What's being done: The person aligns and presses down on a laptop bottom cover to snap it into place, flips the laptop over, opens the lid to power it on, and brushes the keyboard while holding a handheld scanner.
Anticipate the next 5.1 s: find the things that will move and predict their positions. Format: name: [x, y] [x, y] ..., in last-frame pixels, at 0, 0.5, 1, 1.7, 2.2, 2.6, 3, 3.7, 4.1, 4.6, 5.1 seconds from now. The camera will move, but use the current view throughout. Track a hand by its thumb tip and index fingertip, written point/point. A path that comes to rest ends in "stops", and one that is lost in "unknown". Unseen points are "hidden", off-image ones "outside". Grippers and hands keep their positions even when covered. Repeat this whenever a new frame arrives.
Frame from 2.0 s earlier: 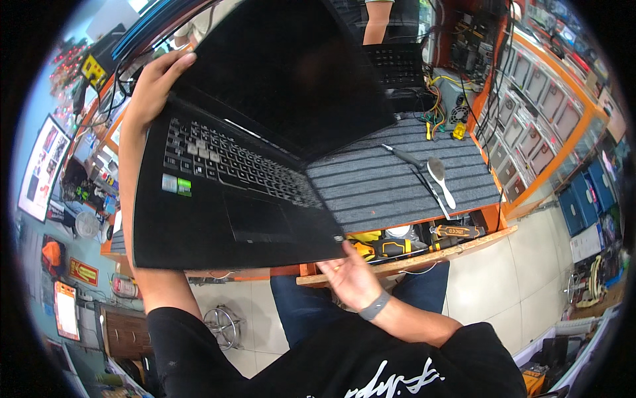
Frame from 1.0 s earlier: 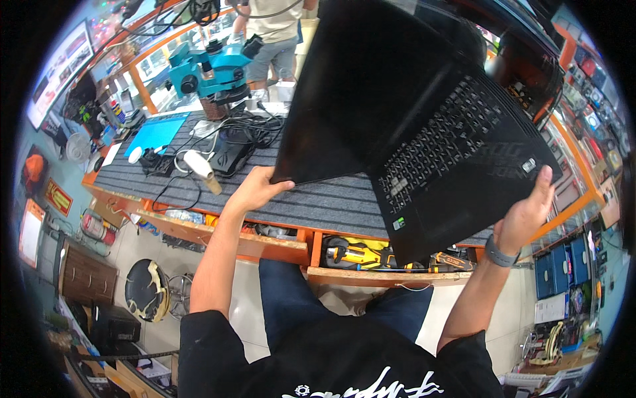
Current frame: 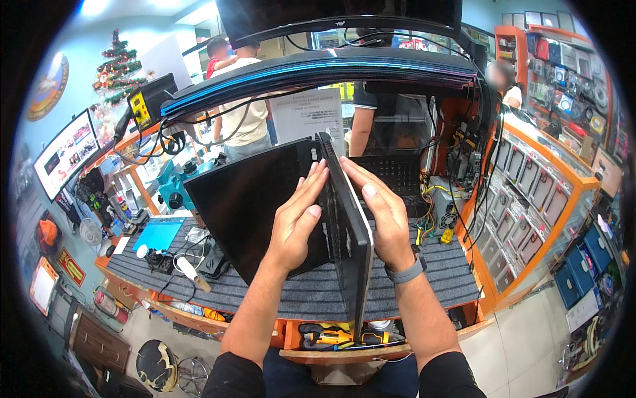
left hand: [319, 209]/[325, 168] [327, 204]/[327, 160] [309, 160]/[320, 139] [285, 142]/[276, 144] [285, 144]/[276, 144] [290, 139]/[282, 142] [285, 139]/[278, 148] [278, 141]/[279, 143] [276, 141]/[277, 143] [275, 141]/[277, 141] [252, 186]/[248, 175]
right hand: [369, 186]/[349, 166] [365, 178]/[346, 161] [350, 140]/[334, 133] [327, 115]/[318, 134] [330, 121]/[320, 139] [349, 131]/[335, 147] [353, 139]/[339, 152] [362, 149]/[346, 158] [367, 154]/[351, 160] [377, 160]/[359, 161] [421, 182]/[392, 161]

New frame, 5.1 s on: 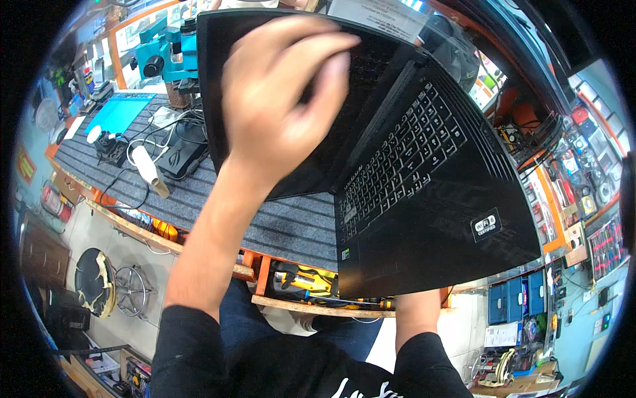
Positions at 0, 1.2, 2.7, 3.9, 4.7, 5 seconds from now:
black ROG gaming laptop: [383, 134] [300, 188] [287, 186] [276, 177] stops
left hand: [319, 60]/[327, 39] [314, 74]/[286, 70] [323, 82]/[308, 68] [361, 215]/[334, 182] [190, 149]/[202, 151] [198, 142]/[203, 150]
right hand: [518, 177]/[486, 131] [368, 265]/[341, 252] [346, 208]/[352, 194] [368, 223]/[373, 208] [361, 229]/[369, 210] [359, 236]/[366, 215]

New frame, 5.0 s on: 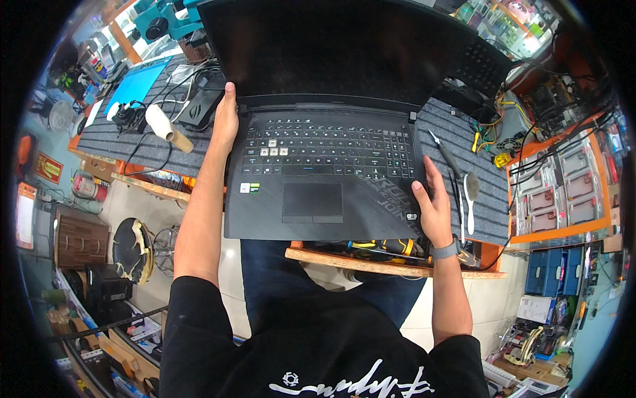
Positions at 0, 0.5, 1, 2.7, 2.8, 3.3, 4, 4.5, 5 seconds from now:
left hand: [229, 83]/[238, 93] [232, 77]/[245, 91] [232, 77]/[247, 90] [230, 87]/[236, 103] [231, 89]/[242, 94] [183, 148]/[155, 139] [183, 129]/[172, 126] [174, 133]/[165, 131] [174, 130]/[155, 131]
right hand: [418, 182]/[427, 158] [417, 182]/[430, 158] [422, 180]/[432, 157] [424, 150]/[423, 139] stops

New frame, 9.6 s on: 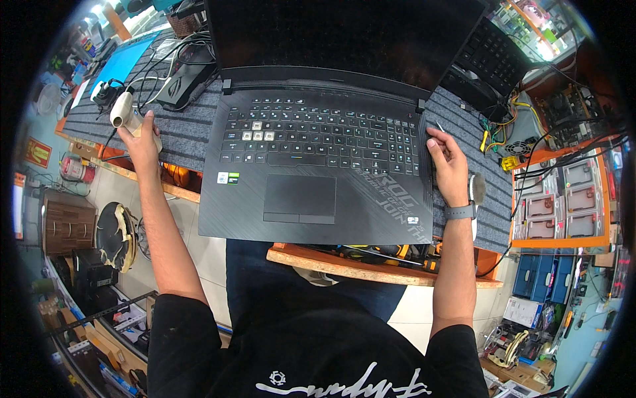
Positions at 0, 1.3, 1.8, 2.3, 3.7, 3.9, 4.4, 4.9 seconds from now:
white handheld scanner: [127, 114] [127, 114] [127, 115] [133, 122] [142, 104] [141, 105] stops
left hand: [151, 111]/[134, 112] [152, 112]/[134, 112] [152, 111]/[133, 111] [161, 112]/[156, 115] [169, 118]/[152, 113] [171, 120]/[151, 114] [182, 151]/[169, 138] [234, 133]/[235, 95]

